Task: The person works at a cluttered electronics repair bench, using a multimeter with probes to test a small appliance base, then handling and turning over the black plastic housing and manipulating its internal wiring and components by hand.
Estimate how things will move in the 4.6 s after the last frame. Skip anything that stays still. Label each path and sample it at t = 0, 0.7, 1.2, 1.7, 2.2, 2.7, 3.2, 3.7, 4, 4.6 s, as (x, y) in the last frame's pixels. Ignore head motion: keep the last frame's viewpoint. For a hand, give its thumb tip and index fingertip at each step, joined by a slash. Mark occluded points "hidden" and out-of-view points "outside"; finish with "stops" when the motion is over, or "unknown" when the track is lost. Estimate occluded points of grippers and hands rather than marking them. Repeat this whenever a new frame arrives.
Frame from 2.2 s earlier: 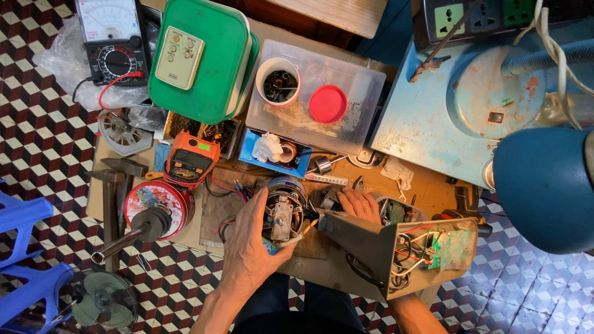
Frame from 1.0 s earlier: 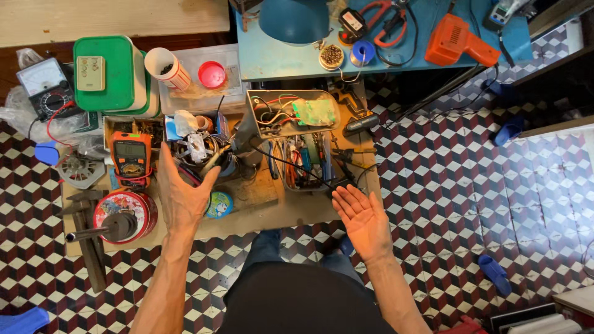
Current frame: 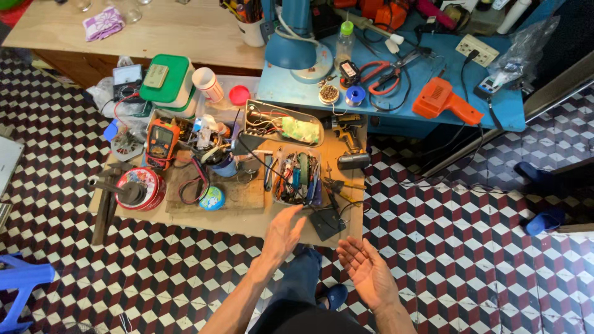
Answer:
crumpled white tissue: hidden hidden (338, 169) (475, 268) (420, 216) (471, 257) (532, 305) (485, 282) (421, 245) (321, 186)
left hand: (298, 213)/(304, 205) (311, 171)/(306, 162) (333, 189)/(328, 170) (433, 266)/(436, 252) (397, 213)/(395, 205) (415, 219)/(419, 208) (468, 252)/(474, 251) (449, 233)/(461, 237) (416, 213)/(429, 213) (305, 196)/(308, 191)
right hand: (367, 241)/(349, 240) (394, 289)/(378, 284) (414, 269)/(396, 267) (457, 256)/(448, 243) (411, 224)/(383, 216) (451, 227)/(450, 205) (516, 324)/(492, 289) (455, 282)/(450, 260) (439, 225)/(439, 208) (374, 181)/(363, 160)

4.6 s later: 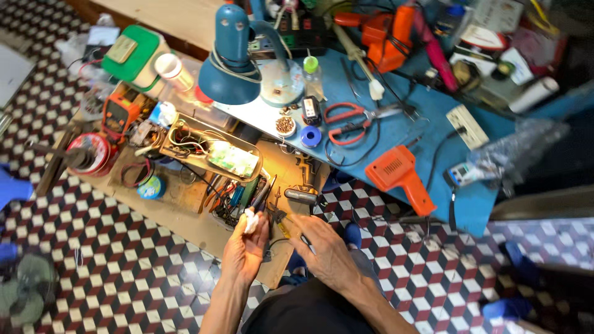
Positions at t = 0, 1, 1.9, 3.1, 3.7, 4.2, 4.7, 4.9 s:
crumpled white tissue: (251, 221) (279, 249) (277, 242) hidden (159, 285) (111, 277) (150, 201) (172, 200)
left hand: (242, 219)/(250, 214) (270, 236)/(281, 240) (263, 233)/(269, 226) (224, 245)/(239, 238) (140, 291)/(153, 279) (101, 280)/(116, 270) (89, 218)/(108, 214) (112, 191)/(129, 190)
right hand: (292, 242)/(292, 215) (348, 156)/(346, 147) (340, 145)/(339, 139) (307, 161)/(300, 155) (171, 283)/(149, 279) (107, 281)/(98, 276) (144, 195)/(148, 192) (168, 193)/(170, 192)

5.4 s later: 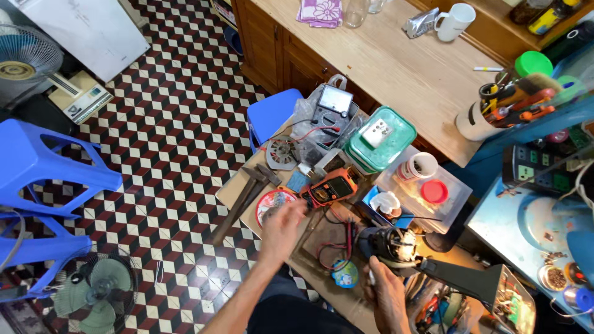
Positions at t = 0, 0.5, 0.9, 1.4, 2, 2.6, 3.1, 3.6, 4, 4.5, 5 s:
crumpled white tissue: (372, 277) (373, 297) (367, 304) outside outside outside hidden hidden hidden outside outside
black base cover plate: (439, 241) (439, 241) (439, 241) (439, 241) (439, 241) (439, 241) (439, 241) (439, 241) (479, 281) outside outside
fan stand with exposed motor and open wired base: (467, 280) (467, 280) (467, 280) (467, 280) (467, 280) (474, 312) (443, 301) stops
metal rotor on a long shaft: (273, 214) (276, 224) (268, 233) (274, 231) (260, 234) stops
left hand: (298, 211)/(301, 203) (284, 233)/(285, 210) (273, 243)/(274, 233) (277, 237)/(277, 227) (319, 249)/(316, 228) (410, 295)/(415, 278) (340, 297)/(334, 283) (313, 315)/(308, 298) (334, 317)/(328, 301) outside outside
right hand: (375, 262)/(365, 272) (373, 276)/(370, 273) (369, 284)/(366, 280) (363, 316)/(358, 315) (359, 328)/(353, 324) outside (470, 276)/(461, 273) (458, 261)/(448, 261) (476, 283)/(466, 284) outside outside

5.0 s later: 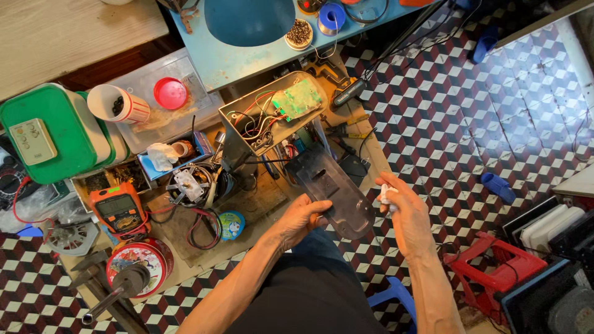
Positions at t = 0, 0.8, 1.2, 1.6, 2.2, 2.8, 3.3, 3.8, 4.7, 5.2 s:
crumpled white tissue: (387, 195) (334, 192) (356, 174) (346, 171) (324, 154) (335, 144) (297, 165) (305, 199) (295, 183) (386, 162)
black base cover plate: (332, 193) (334, 192) (335, 192) (331, 188) (327, 194) (328, 193) (309, 171) (292, 172) (304, 175) (278, 179)
left hand: (331, 199)/(321, 206) (337, 216)/(337, 214) (338, 210)/(340, 203) (335, 214)/(341, 187) (338, 215)/(343, 204) (330, 212)/(335, 193) (320, 203)/(323, 201) (290, 179)/(303, 176) (313, 203)/(319, 209) (272, 185)/(278, 164)
right hand: (387, 191)/(381, 174) (340, 206)/(341, 193) (354, 187)/(355, 181) (346, 175)/(350, 169) (327, 159)/(329, 154) (338, 154)/(340, 150) (300, 175)/(301, 169) (311, 206)/(309, 198) (299, 191)/(299, 182) (384, 170)/(387, 164)

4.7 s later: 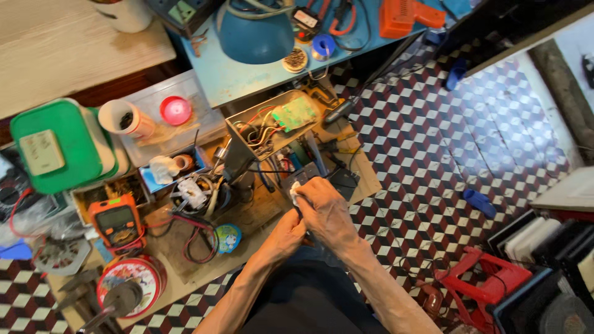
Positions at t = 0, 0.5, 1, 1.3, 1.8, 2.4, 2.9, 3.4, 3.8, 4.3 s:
crumpled white tissue: (295, 191) (377, 167) (287, 175) (282, 182) (249, 184) (233, 193) (263, 175) (229, 184) (209, 180) (182, 185)
black base cover plate: (303, 184) (282, 180) (241, 183) (225, 187) (217, 189) (204, 187) (162, 184) (177, 195) (199, 206) (209, 209)
left hand: (310, 213)/(316, 220) (274, 191)/(279, 174) (235, 193)/(241, 181) (218, 197)/(231, 193) (217, 197)/(232, 192) (201, 196)/(216, 198) (148, 196)/(157, 179) (168, 209)/(180, 198) (194, 212)/(211, 203) (211, 218)/(224, 218)
right hand: (299, 198)/(299, 190) (376, 175)/(378, 169) (294, 183)/(288, 171) (287, 192)/(283, 179) (259, 194)/(249, 181) (241, 200)/(236, 189) (272, 185)/(270, 174) (232, 195)/(226, 183) (217, 190)/(208, 180) (198, 197)/(181, 187)

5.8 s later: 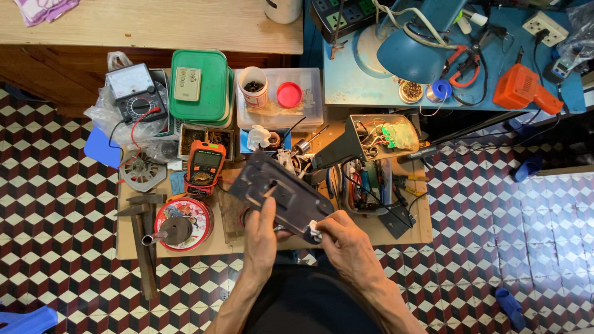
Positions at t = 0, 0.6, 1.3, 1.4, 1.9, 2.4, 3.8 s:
crumpled white tissue: (315, 228) (370, 167) hidden hidden hidden hidden hidden
black base cover plate: (281, 197) (268, 208) (407, 230) (416, 234) (411, 179) (378, 187) (399, 206)
left hand: (268, 203)/(284, 202) (252, 213)/(260, 206) (405, 224)/(420, 213) (414, 230)/(433, 217) (360, 187)/(363, 181) (339, 211)/(328, 204) (370, 231)/(363, 223)
right hand: (322, 233)/(318, 225) (374, 181)/(372, 171) (442, 253)/(410, 242) (442, 249)/(417, 240) (467, 179)/(453, 164) (427, 170)/(416, 161) (432, 182)/(422, 181)

